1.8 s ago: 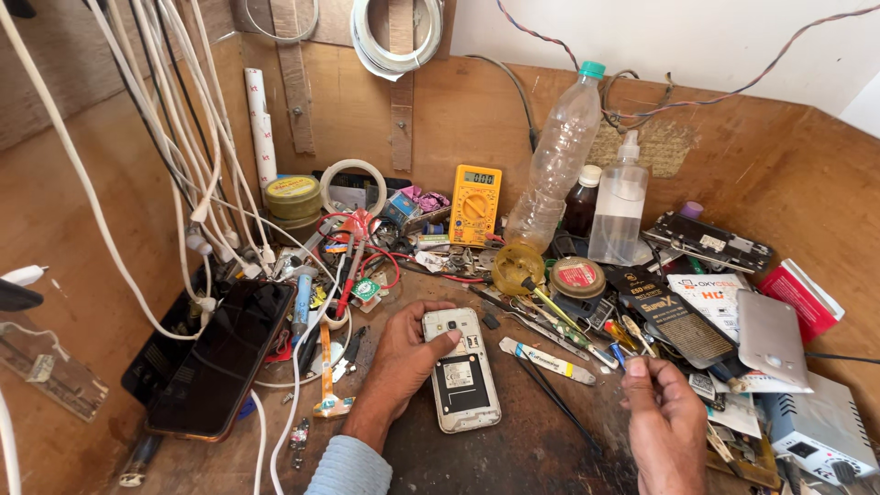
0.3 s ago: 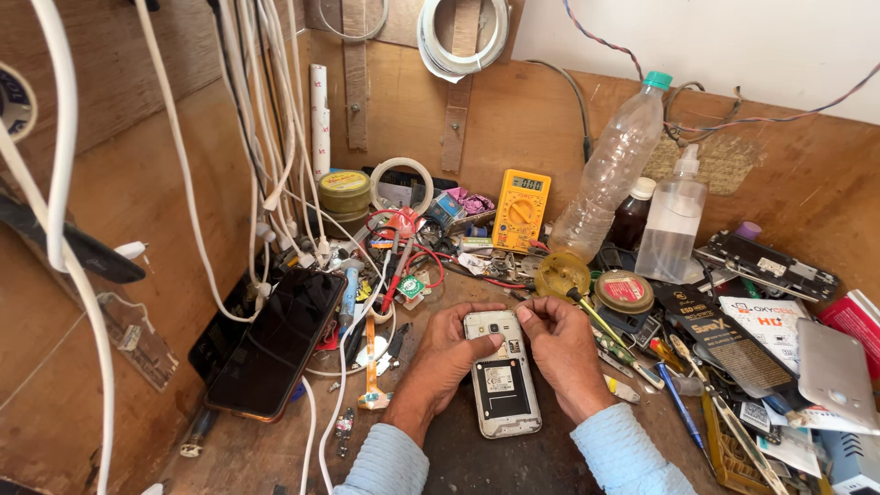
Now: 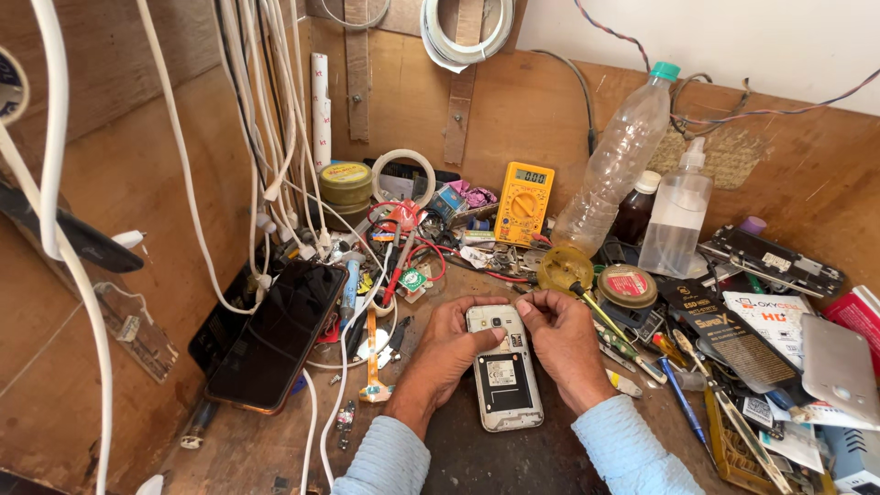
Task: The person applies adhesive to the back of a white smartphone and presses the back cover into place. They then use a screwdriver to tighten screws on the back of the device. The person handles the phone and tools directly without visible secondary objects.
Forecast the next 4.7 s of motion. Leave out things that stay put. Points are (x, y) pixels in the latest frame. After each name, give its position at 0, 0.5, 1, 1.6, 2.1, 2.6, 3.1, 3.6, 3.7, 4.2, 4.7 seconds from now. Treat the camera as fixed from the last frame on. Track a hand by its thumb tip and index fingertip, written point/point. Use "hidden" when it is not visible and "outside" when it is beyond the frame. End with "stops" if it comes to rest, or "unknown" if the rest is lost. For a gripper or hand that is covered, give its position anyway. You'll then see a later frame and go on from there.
yellow-green screwdriver with black cap: (602, 316) (602, 316) (602, 316) (602, 316) (602, 316) (589, 310) (612, 284) (569, 306) stops
right hand: (519, 305)/(516, 306) (520, 307)/(520, 303) (519, 307)/(519, 305) (536, 306)/(535, 298) (604, 313)/(607, 305) (596, 325)/(603, 312) (607, 279)/(623, 268) (559, 300)/(594, 264) (561, 304)/(598, 270) stops

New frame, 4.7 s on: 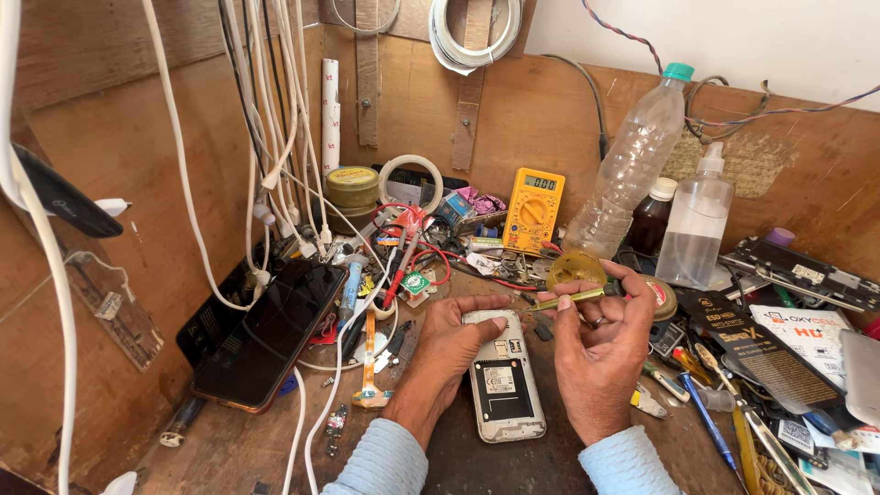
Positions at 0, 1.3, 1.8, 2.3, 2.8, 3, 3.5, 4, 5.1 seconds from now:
yellow-green screwdriver with black cap: (575, 297) (545, 300) (527, 296) stops
right hand: (564, 302)/(604, 264) (543, 298)/(568, 260) (526, 288)/(540, 258) (522, 285)/(546, 264) (519, 291)/(538, 262) (515, 292)/(539, 264) (521, 289)/(543, 262) (517, 296)/(537, 264) (519, 295)/(548, 269)

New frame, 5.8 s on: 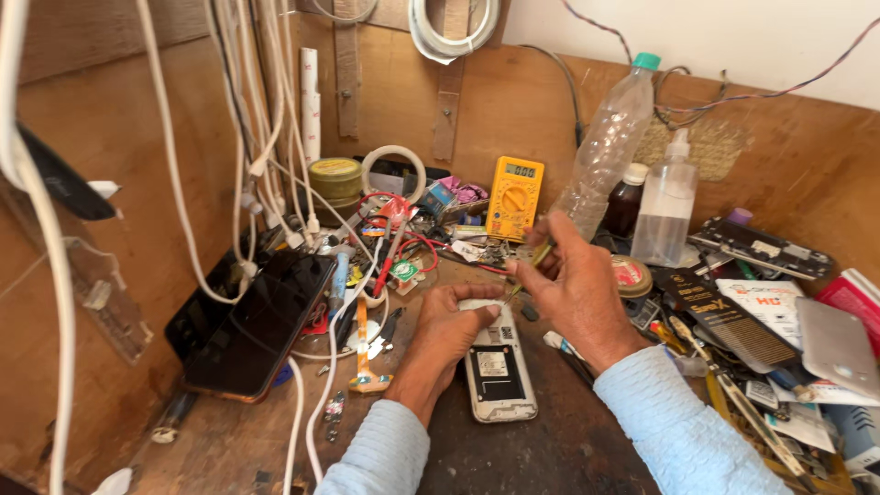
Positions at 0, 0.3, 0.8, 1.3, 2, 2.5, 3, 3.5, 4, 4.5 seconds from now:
white smartphone with exposed back: (496, 360) (496, 360) (496, 363) (492, 360) (500, 338) (487, 356) stops
yellow-green screwdriver with black cap: (533, 264) (530, 267) (530, 270) (566, 276) (559, 388) (557, 289) (533, 285) (543, 288) (547, 293) (532, 287)
left hand: (499, 310)/(503, 291) (498, 312)/(502, 294) (496, 314)/(500, 294) (493, 312)/(487, 285) (489, 300)/(496, 297) (488, 320)/(493, 305) stops
right hand: (512, 271)/(533, 246) (510, 272)/(526, 243) (509, 276)/(525, 246) (550, 266)/(568, 242) (520, 339)/(530, 369) (530, 293)/(537, 289) (517, 297)/(529, 287) (527, 296)/(536, 293) (525, 298)/(533, 291) (512, 293)/(530, 288)

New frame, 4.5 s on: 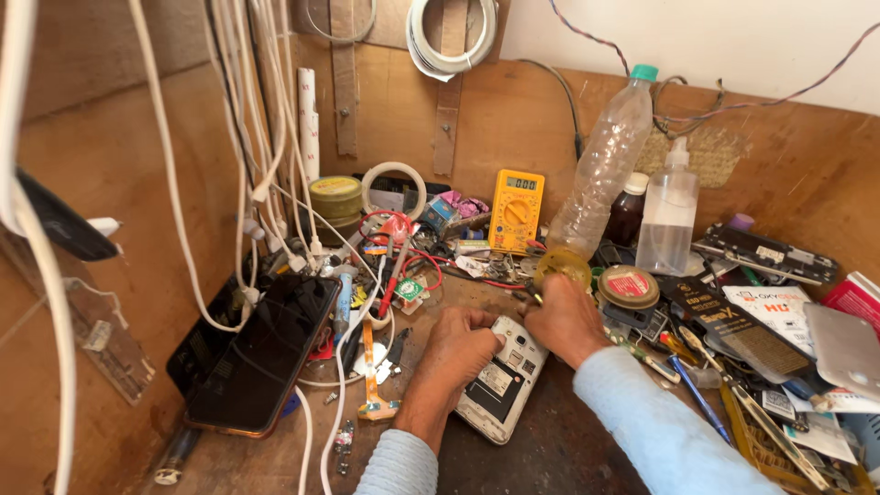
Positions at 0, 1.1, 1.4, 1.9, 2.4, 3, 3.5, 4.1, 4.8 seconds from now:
yellow-green screwdriver with black cap: (540, 300) (541, 314) (539, 316) (538, 315) (534, 315) (563, 295) (579, 265) (571, 280) (564, 287)
right hand: (521, 306)/(539, 301) (510, 315)/(518, 320) (511, 317)/(523, 322) (513, 317)/(529, 322) (512, 317)/(523, 305) (537, 292)/(537, 296) (570, 257)/(568, 253) (551, 286)/(607, 232) (543, 293)/(581, 243)

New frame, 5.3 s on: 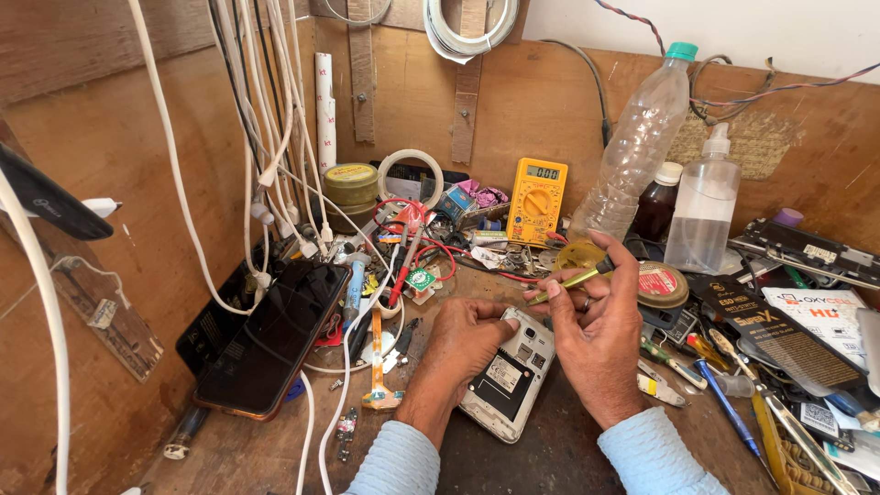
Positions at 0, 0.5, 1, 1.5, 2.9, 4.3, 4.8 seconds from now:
yellow-green screwdriver with black cap: (572, 282) (568, 282) (543, 286) (543, 275) stops
right hand: (551, 286)/(590, 235) (544, 287)/(581, 234) (523, 283)/(554, 255) (523, 274)/(554, 250) (517, 279)/(544, 248) (514, 280)/(529, 246) (515, 276)/(543, 251)

